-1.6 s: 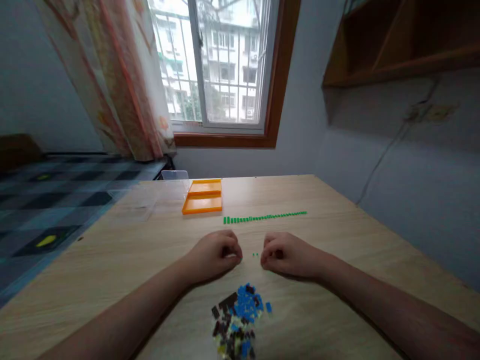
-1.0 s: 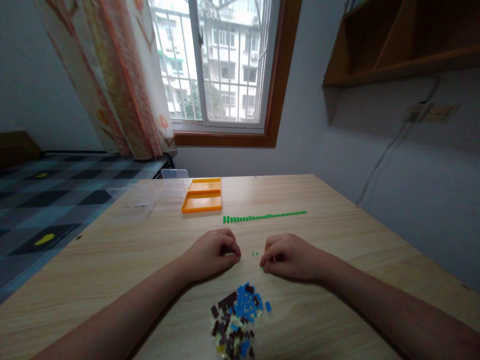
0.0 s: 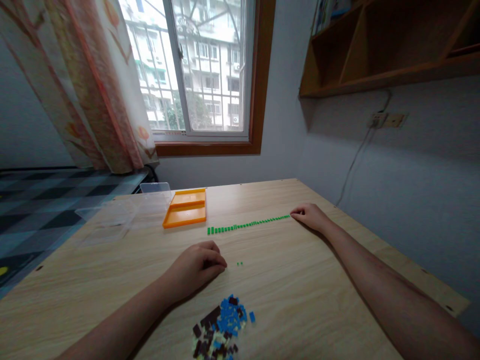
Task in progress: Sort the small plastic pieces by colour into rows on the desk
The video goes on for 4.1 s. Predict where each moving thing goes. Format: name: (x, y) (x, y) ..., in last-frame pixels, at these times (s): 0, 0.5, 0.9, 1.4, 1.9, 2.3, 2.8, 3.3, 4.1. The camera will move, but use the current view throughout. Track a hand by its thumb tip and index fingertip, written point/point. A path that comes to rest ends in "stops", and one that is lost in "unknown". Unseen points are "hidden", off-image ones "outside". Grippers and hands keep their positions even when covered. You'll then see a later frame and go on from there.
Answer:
tiny green piece: hidden hidden hidden (224, 269) (223, 269) (223, 268) (297, 210) (293, 214) (293, 214)
left hand: (221, 267)/(225, 272) (221, 267)/(225, 272) (222, 268)/(225, 270) (208, 257)/(217, 255) (210, 253)/(219, 250) stops
right hand: (292, 215)/(290, 216) (292, 215)/(290, 216) (293, 215)/(290, 215) (248, 241)/(244, 243) (221, 272)/(220, 268) (224, 270)/(223, 272) (297, 209)/(297, 212) (294, 215)/(292, 215) (294, 215)/(293, 216)

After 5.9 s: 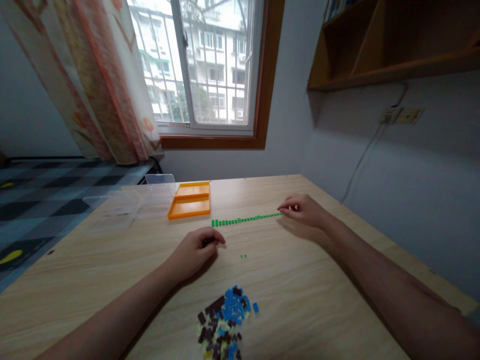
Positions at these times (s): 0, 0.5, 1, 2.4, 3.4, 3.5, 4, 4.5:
tiny green piece: (245, 256) (245, 256) (251, 247) (297, 209) stops
right hand: (280, 212)/(277, 214) (249, 256)/(243, 259) (255, 243)/(253, 247) (300, 210)/(297, 211) (299, 210)/(297, 211) (300, 210)/(297, 210) (248, 253)/(244, 257) (247, 254)/(244, 257)

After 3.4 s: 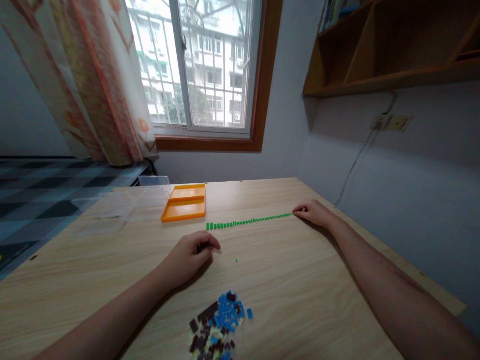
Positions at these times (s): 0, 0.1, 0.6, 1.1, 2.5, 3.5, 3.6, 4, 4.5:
tiny green piece: (236, 261) (236, 261) (236, 261) (238, 257) (297, 203) (295, 213) stops
right hand: (295, 214)/(293, 215) (296, 213)/(293, 214) (244, 258)/(239, 262) (242, 259)/(239, 262) (299, 204)/(297, 206) (296, 213)/(294, 214) (297, 213)/(294, 214) (297, 214)/(294, 214) (298, 210)/(297, 211)

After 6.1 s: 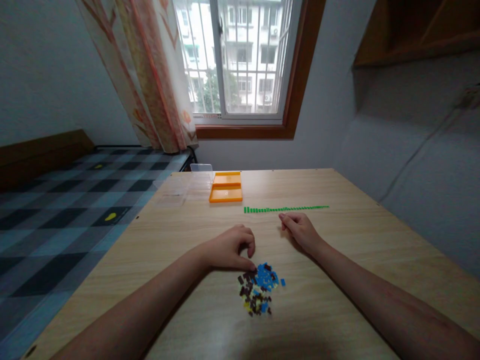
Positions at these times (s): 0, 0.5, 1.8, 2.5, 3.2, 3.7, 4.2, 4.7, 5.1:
long dark brown piece: (250, 273) (250, 274) (243, 242) (243, 240) (244, 219) stops
left hand: (255, 273)/(249, 259) (258, 275)/(252, 259) (241, 241)/(246, 246) (238, 241)/(245, 242) (240, 232)/(246, 224) (243, 231)/(246, 218) stops
right hand: (280, 215)/(285, 232) (280, 216)/(285, 233) (276, 221)/(281, 237) (275, 222)/(281, 238) (274, 223)/(281, 239) (274, 224)/(281, 240) (274, 224)/(282, 240) (274, 223)/(282, 240) (271, 228)/(268, 235)

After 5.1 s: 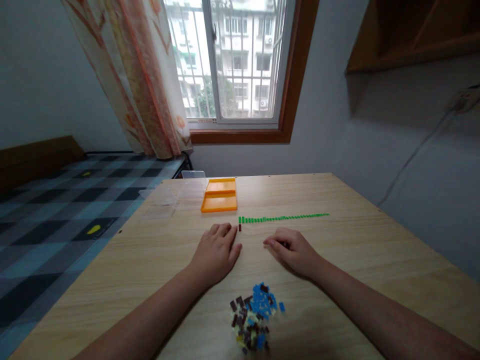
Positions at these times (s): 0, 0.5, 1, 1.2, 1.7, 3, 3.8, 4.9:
left hand: (240, 244)/(240, 229) (239, 244)/(240, 228) (238, 244)/(241, 229) (238, 245)/(241, 228) (238, 244)/(240, 228) (238, 245)/(240, 228) (243, 283)/(225, 272) (249, 288)/(230, 278)
right hand: (269, 242)/(266, 249) (247, 230)/(241, 228) (247, 232)/(241, 231) (247, 233)/(240, 231) (248, 232)/(242, 233) (248, 232)/(242, 232) (267, 291)/(276, 277) (266, 285)/(272, 283)

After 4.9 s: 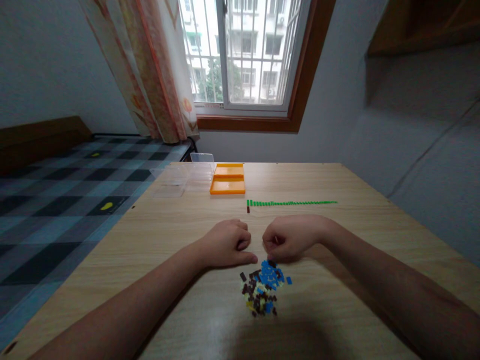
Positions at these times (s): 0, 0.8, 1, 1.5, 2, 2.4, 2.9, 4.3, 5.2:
small dark brown piece: (271, 263) (272, 269) (274, 268) (272, 263) (261, 228) (260, 221) (258, 218) stops
left hand: (255, 263)/(237, 252) (243, 271)/(234, 254) (246, 280)/(236, 258) (244, 272)/(236, 256) (246, 251)/(247, 254) (247, 242)/(247, 245) (247, 241)/(248, 243) (257, 261)/(244, 255) (255, 273)/(247, 253)
right hand: (272, 260)/(278, 259) (276, 267)/(277, 266) (278, 265)/(278, 265) (278, 262)/(281, 264) (264, 231)/(266, 233) (264, 219)/(260, 218) (261, 220)/(257, 224) (263, 215)/(258, 213) (277, 261)/(274, 268)

